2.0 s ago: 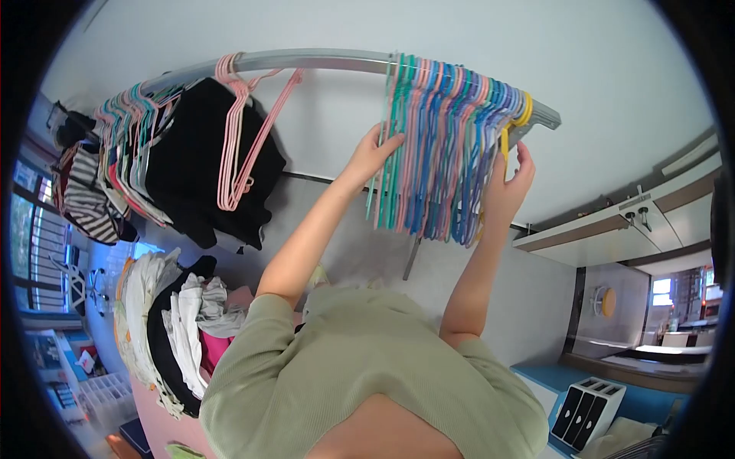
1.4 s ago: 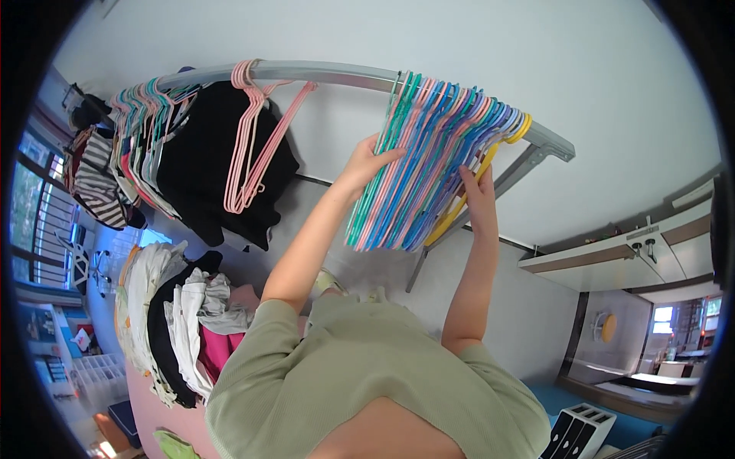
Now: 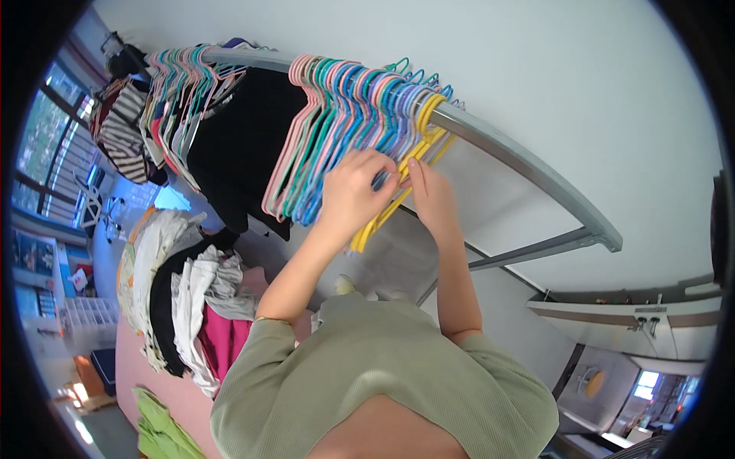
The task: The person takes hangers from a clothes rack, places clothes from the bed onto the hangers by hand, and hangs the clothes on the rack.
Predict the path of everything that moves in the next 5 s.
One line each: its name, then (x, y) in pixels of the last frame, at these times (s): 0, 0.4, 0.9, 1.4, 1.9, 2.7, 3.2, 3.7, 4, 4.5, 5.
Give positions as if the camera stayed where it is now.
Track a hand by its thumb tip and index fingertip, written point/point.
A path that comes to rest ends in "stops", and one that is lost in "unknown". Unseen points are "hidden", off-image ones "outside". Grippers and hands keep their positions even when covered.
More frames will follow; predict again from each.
yellow plastic hanger: (413, 170) (418, 145) (415, 198) (293, 330) (241, 359) (263, 294) (263, 297) (238, 317) (222, 343) (255, 361) (272, 348)
gray sleeveless top: (229, 289) (229, 289) (229, 289) (229, 289) (229, 289) (229, 289) (228, 285) (191, 307) (185, 340) (210, 366) (257, 375)
left hand: (390, 178)/(388, 171) (394, 185)/(399, 169) (357, 236)/(354, 222) (267, 326)/(252, 301) (220, 361)/(213, 356) (245, 325)/(238, 319) (245, 308)/(242, 304) (189, 323)/(190, 320) (176, 349)/(172, 337) (159, 389)/(151, 385) (203, 399)/(196, 383)
right hand: (411, 164)/(410, 169) (427, 154)/(416, 143) (396, 197)/(381, 197) (277, 348)/(279, 358) (250, 352)/(252, 359) (255, 293)/(244, 291) (255, 305)/(251, 300) (233, 309)/(213, 296) (212, 334)/(191, 319) (232, 349)/(235, 335) (252, 339)/(252, 331)

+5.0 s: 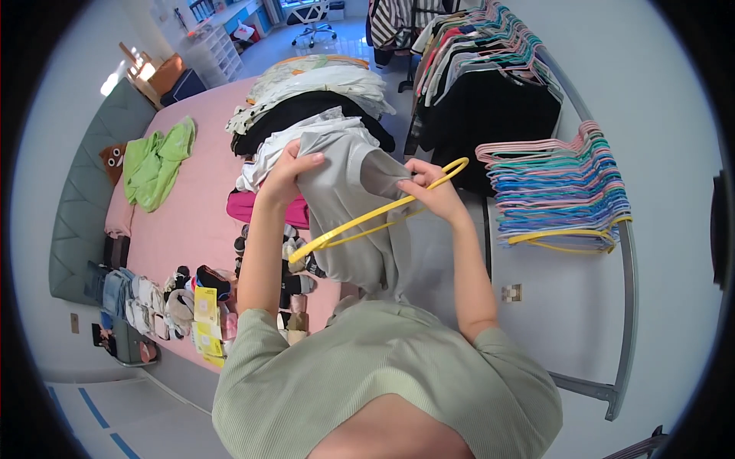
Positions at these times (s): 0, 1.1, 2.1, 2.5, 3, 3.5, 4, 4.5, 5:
yellow plastic hanger: (396, 208) (470, 213) (447, 201) (441, 183) (428, 183) (430, 171) (380, 180) (387, 181) (381, 181)
gray sleeveless top: (356, 207) (402, 225) (401, 235) (379, 231) (369, 238) (367, 234) (374, 235) (394, 240) (391, 237)
left hand: (319, 155)/(328, 145) (389, 176)/(378, 177) (381, 184)/(378, 172) (366, 176)/(348, 176) (348, 182)/(333, 187) (344, 180)/(337, 183) (306, 202)/(305, 199) (317, 197)/(315, 197) (315, 195)/(315, 197)
right hand: (397, 186)/(403, 183) (487, 202)/(475, 220) (450, 182)/(442, 193) (410, 213)/(417, 201) (387, 257)/(384, 247) (389, 254)/(389, 236) (455, 218)/(456, 216) (437, 198)/(441, 199) (444, 177)/(451, 156)

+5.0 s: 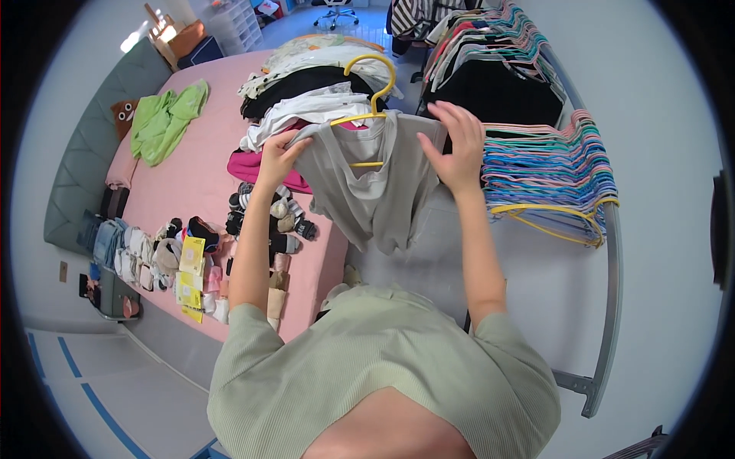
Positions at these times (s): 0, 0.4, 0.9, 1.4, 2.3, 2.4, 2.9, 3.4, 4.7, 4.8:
yellow plastic hanger: (370, 131) (371, 124) (350, 98) (388, 93) (419, 78) (414, 75) (429, 60) (471, 57) (530, 68) (528, 68)
gray sleeveless top: (373, 186) (359, 178) (353, 164) (375, 152) (410, 127) (402, 128) (390, 133) (431, 105) (495, 109) (493, 110)
left hand: (310, 141)/(310, 143) (303, 131)/(303, 129) (291, 107)/(289, 111) (320, 91)/(319, 89) (383, 58)/(388, 50) (390, 54)/(393, 43) (390, 83)/(404, 75) (422, 63)/(428, 64) (500, 63)/(503, 61) (496, 66)/(499, 62)
right hand: (428, 131)/(435, 110) (413, 123)/(412, 113) (414, 107)/(417, 97) (431, 106)/(436, 103) (447, 105)/(437, 104) (433, 104)/(426, 100) (399, 70)/(408, 69) (460, 52)/(465, 50) (522, 60)/(529, 63) (518, 61)/(528, 64)

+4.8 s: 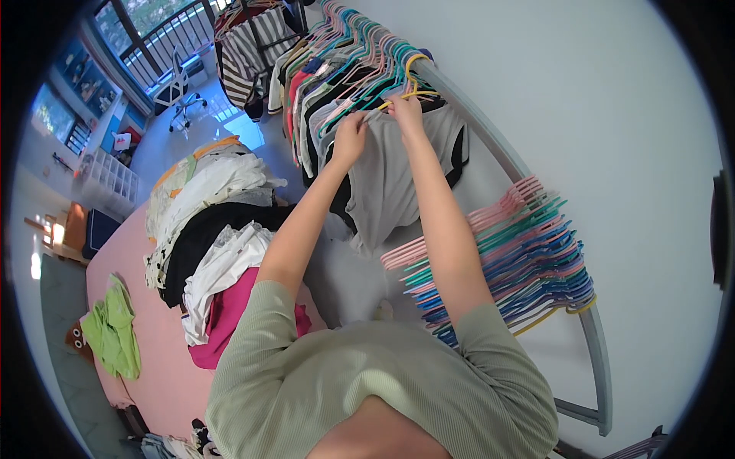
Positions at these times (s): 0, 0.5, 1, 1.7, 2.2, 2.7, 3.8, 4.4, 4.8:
yellow plastic hanger: (549, 317) (549, 317) (549, 317) (549, 317) (545, 309) (519, 370) (285, 447) (249, 370) (236, 319)
left hand: (366, 124)/(366, 113) (342, 155)/(343, 135) (364, 275)/(370, 256) (494, 338)/(503, 328) (495, 327)/(506, 317) (454, 364)/(463, 354) (260, 428)/(250, 424) (240, 387)/(237, 380) (221, 349)/(218, 343)
right hand: (389, 97)/(401, 85) (363, 117)/(383, 100) (380, 255)/(403, 221) (544, 314)/(555, 312) (541, 317)/(545, 293) (513, 348)/(506, 344) (298, 450)/(307, 448) (243, 353)/(250, 353) (230, 310)/(231, 311)

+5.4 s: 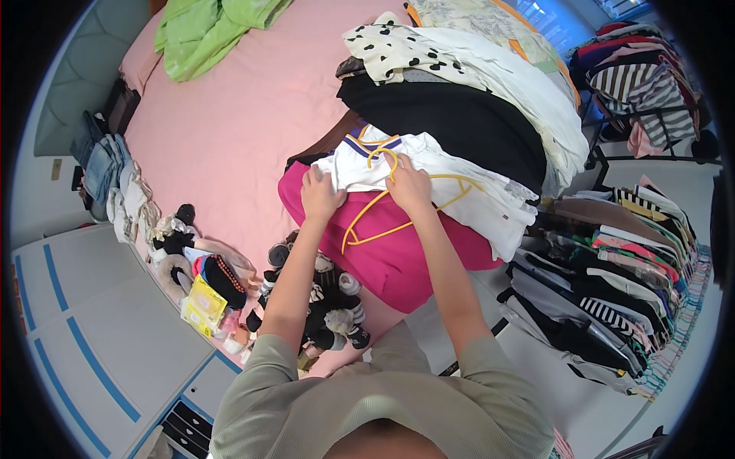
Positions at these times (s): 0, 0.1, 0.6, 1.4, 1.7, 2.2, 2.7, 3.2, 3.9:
yellow plastic hanger: (402, 203) (400, 202) (396, 266) outside outside outside outside (484, 453) outside
white polo with purple collar: (425, 178) (421, 175) (416, 177) (461, 361) (439, 399) (414, 426) (461, 418) (448, 405) (415, 411)
left hand: (339, 191)/(328, 176) (338, 189)/(331, 178) (376, 212)/(383, 190) (405, 442)/(418, 436) outside outside outside/(439, 453) outside outside
right hand: (392, 177)/(391, 160) (392, 178)/(394, 170) (422, 224)/(418, 181) outside outside outside outside outside/(508, 456) outside

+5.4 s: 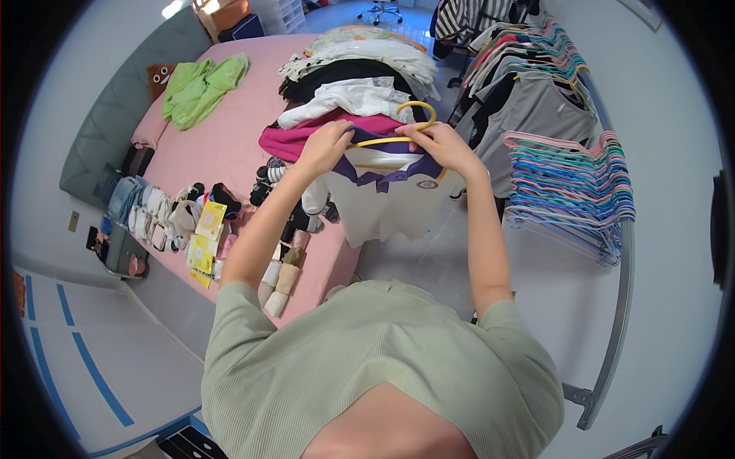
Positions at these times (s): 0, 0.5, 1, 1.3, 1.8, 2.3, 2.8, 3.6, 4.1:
yellow plastic hanger: (404, 146) (406, 126) (402, 123) (410, 124) (445, 101) (475, 75) (515, 73) (568, 84) (574, 92)
white polo with purple collar: (385, 195) (384, 180) (377, 164) (390, 159) (417, 143) (436, 106) (473, 85) (520, 101) (551, 115)
left hand: (351, 133)/(351, 125) (348, 130)/(349, 110) (349, 120)/(352, 112) (356, 103)/(361, 98) (427, 82)/(434, 82) (447, 89)/(458, 73) (477, 70)/(490, 66) (538, 85)/(545, 81) (547, 90)/(556, 83)
right hand: (406, 130)/(407, 138) (413, 115)/(404, 115) (410, 117)/(405, 112) (439, 142)/(431, 132) (440, 117)/(438, 111) (459, 81)/(460, 76) (492, 72)/(506, 71) (554, 79)/(557, 80) (565, 91)/(580, 102)

